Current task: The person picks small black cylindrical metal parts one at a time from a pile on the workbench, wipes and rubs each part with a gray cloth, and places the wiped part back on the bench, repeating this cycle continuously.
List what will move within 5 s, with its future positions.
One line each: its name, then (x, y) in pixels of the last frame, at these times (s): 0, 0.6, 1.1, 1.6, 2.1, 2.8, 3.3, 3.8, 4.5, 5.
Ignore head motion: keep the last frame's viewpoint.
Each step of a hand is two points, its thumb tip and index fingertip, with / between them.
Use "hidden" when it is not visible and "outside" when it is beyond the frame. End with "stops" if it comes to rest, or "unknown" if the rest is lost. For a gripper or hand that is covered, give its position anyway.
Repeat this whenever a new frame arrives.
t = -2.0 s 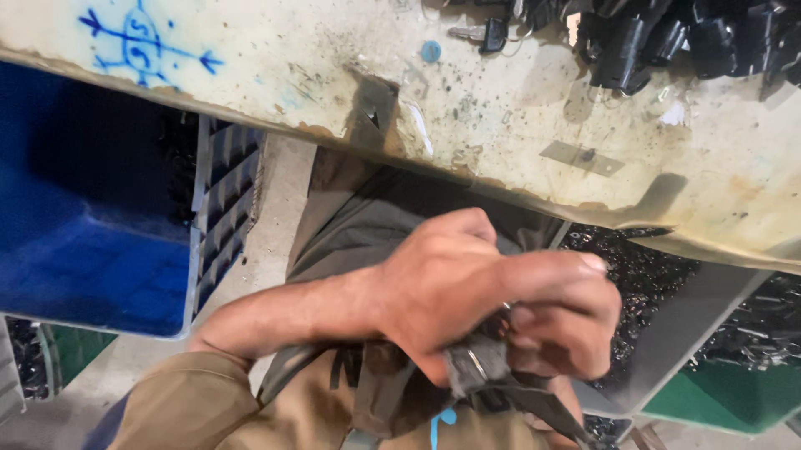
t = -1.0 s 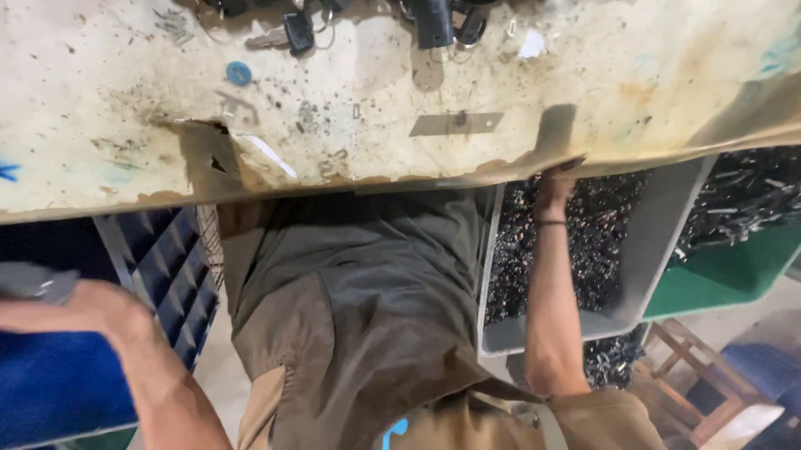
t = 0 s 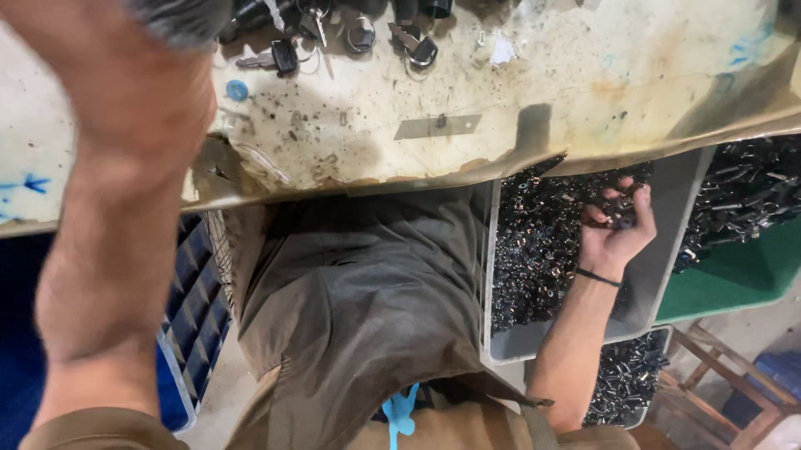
black lock cylinder with key: hidden (207, 140) (416, 258) (356, 231) (357, 256) (316, 215) (324, 229) (369, 262) hidden hidden
handful of small black switch caps: (618, 210) (633, 203) (537, 264) (491, 227) (455, 270) (483, 210) (477, 213) (476, 261) (488, 225) (470, 215)
right hand: (660, 169)/(662, 158) (670, 177)/(691, 151) (548, 271)/(566, 248) (511, 211)/(506, 211) (459, 272)/(472, 250) (501, 210)/(495, 209) (498, 206)/(489, 208) (487, 254)/(492, 234) (509, 214)/(502, 212) (495, 199)/(479, 199)

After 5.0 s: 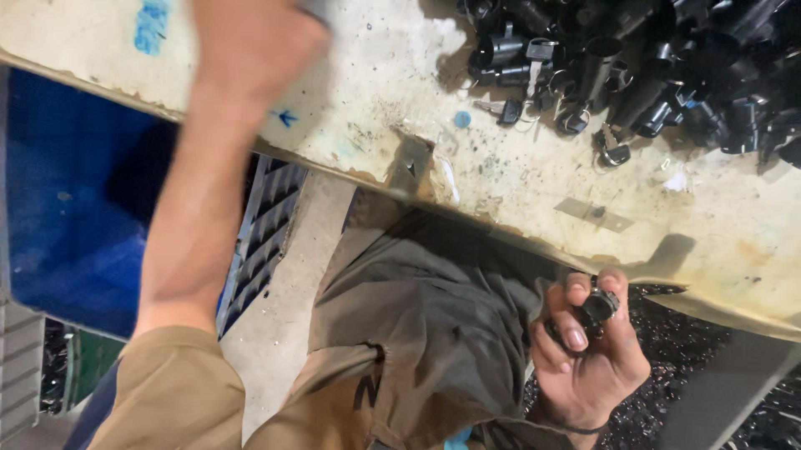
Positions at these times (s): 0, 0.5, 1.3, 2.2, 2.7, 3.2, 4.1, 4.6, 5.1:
black lock cylinder with key: hidden hidden hidden hidden (447, 49) (408, 109) (492, 316) (237, 178) hidden
handful of small black switch caps: (593, 312) (573, 318) hidden (564, 301) (564, 325) (569, 304) (554, 294) (546, 289) (557, 294)
right hand: (625, 311)/(610, 303) (605, 319)/(592, 298) (516, 335)/(530, 323) (603, 283)/(563, 268) (605, 329)/(590, 309) (600, 311)/(592, 298) (501, 327)/(513, 308) (578, 265)/(548, 255) (597, 292)/(581, 271)

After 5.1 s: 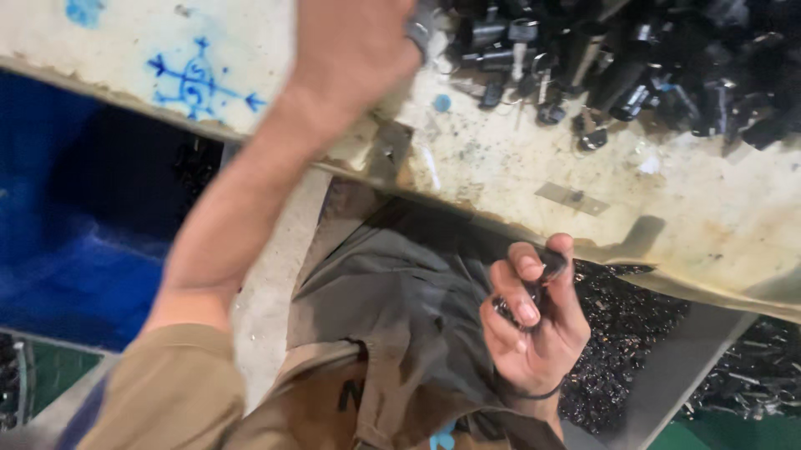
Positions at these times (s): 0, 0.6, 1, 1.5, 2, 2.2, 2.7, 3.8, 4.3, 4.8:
black lock cylinder with key: hidden (479, 270) (329, 218) (197, 172) hidden hidden hidden hidden hidden hidden
black lock cylinder with key: hidden hidden hidden hidden hidden (391, 98) (489, 312) hidden hidden hidden
handful of small black switch caps: (538, 278) (532, 296) (535, 293) (537, 290) (548, 331) (542, 310) (544, 299) (549, 274) (562, 289) (542, 295)
left hand: (404, 36)/(406, 18) (503, 313)/(504, 241) (462, 347)/(516, 241) (214, 160)/(191, 141) unknown
right hand: (576, 274)/(561, 254) (523, 300)/(552, 282) (476, 318)/(480, 284) (572, 268)/(535, 252) (579, 330)/(567, 309) (577, 319)/(576, 302) (508, 319)/(519, 304) (585, 283)/(549, 244) (579, 292)/(567, 276) (567, 303)/(552, 280)

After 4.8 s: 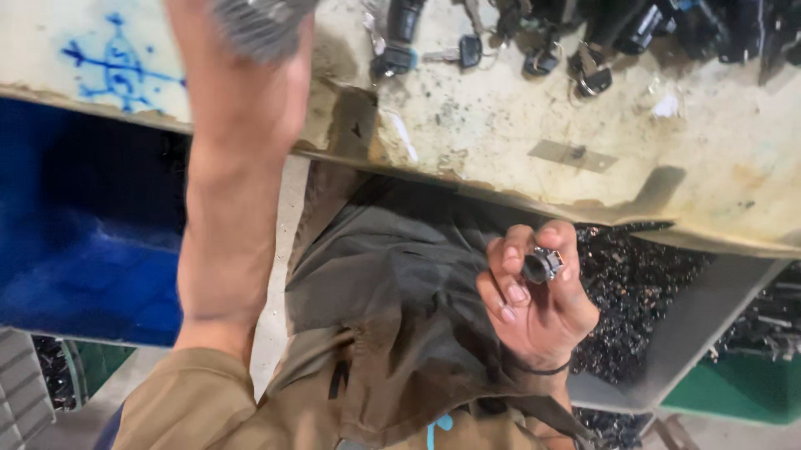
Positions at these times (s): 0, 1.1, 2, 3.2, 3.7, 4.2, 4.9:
handful of small black switch caps: (541, 266) hidden (530, 245) hidden (514, 229) (594, 270) (571, 298)
left hand: outside (363, 214)/(352, 143) unknown
right hand: (569, 273)/(551, 249) (464, 264)/(471, 237) (559, 263)/(538, 214) (459, 317)/(448, 283) (532, 241)/(520, 205) (620, 271)/(598, 251) (598, 314)/(630, 287)

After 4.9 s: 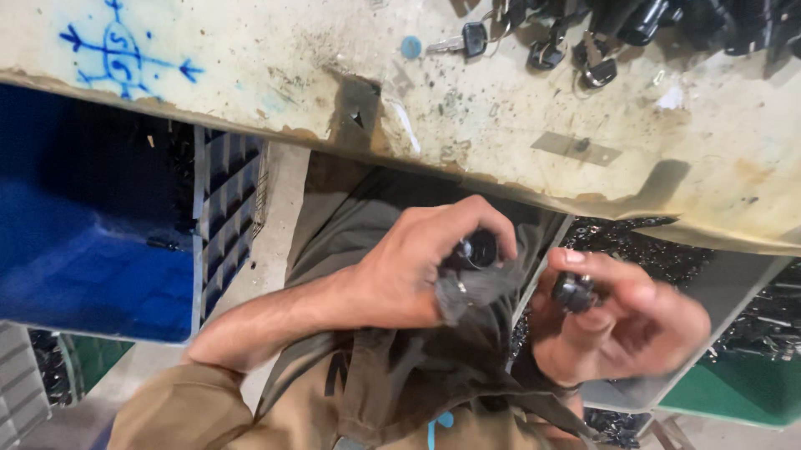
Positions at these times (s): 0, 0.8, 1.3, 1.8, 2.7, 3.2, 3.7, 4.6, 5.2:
black lock cylinder with key: hidden hidden hidden hidden (237, 262) hidden hidden (261, 258) (466, 300)
handful of small black switch caps: hidden hidden hidden (626, 271) (652, 294) (624, 282) (626, 286) (577, 291) (511, 279)
left hand: (497, 292)/(498, 244) (261, 168)/(169, 102) unknown
right hand: (601, 307)/(633, 280) (610, 266)/(632, 241) (601, 165)/(627, 157) (632, 233)/(642, 226) (696, 274)/(693, 263) (667, 261)/(661, 249) (673, 263)/(668, 245) (606, 286)/(601, 258) (538, 282)/(530, 267)

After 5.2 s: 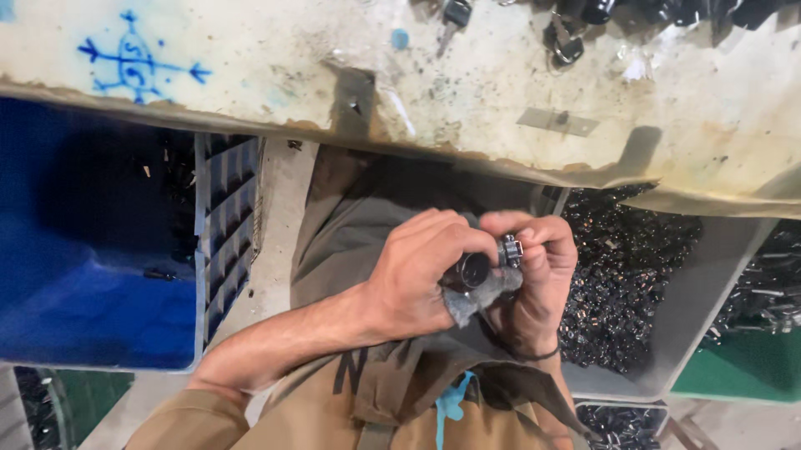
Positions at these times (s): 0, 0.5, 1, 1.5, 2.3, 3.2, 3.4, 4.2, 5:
black lock cylinder with key: (469, 269) (444, 278) hidden hidden hidden hidden hidden hidden hidden
black lock cylinder with key: hidden hidden outside outside (472, 188) (183, 155) hidden hidden hidden
handful of small black switch caps: (509, 251) (476, 259) (434, 269) (448, 210) (532, 196) (543, 185) (536, 197) (553, 188) hidden
left hand: (494, 281)/(487, 255) (454, 315)/(475, 215) (294, 212)/(227, 138) (351, 113)/(340, 15) (495, 211)/(484, 171) (229, 162)/(149, 120) (243, 149)/(180, 120) (478, 184)/(462, 143) (425, 256)/(437, 162)
right hand: (535, 249)/(526, 239) (455, 284)/(466, 274) (399, 263)/(394, 240) (469, 202)/(441, 183) (569, 179)/(546, 163) (568, 176)/(548, 157) (546, 193)/(521, 157) (587, 179)/(556, 147) (467, 240)/(457, 214)

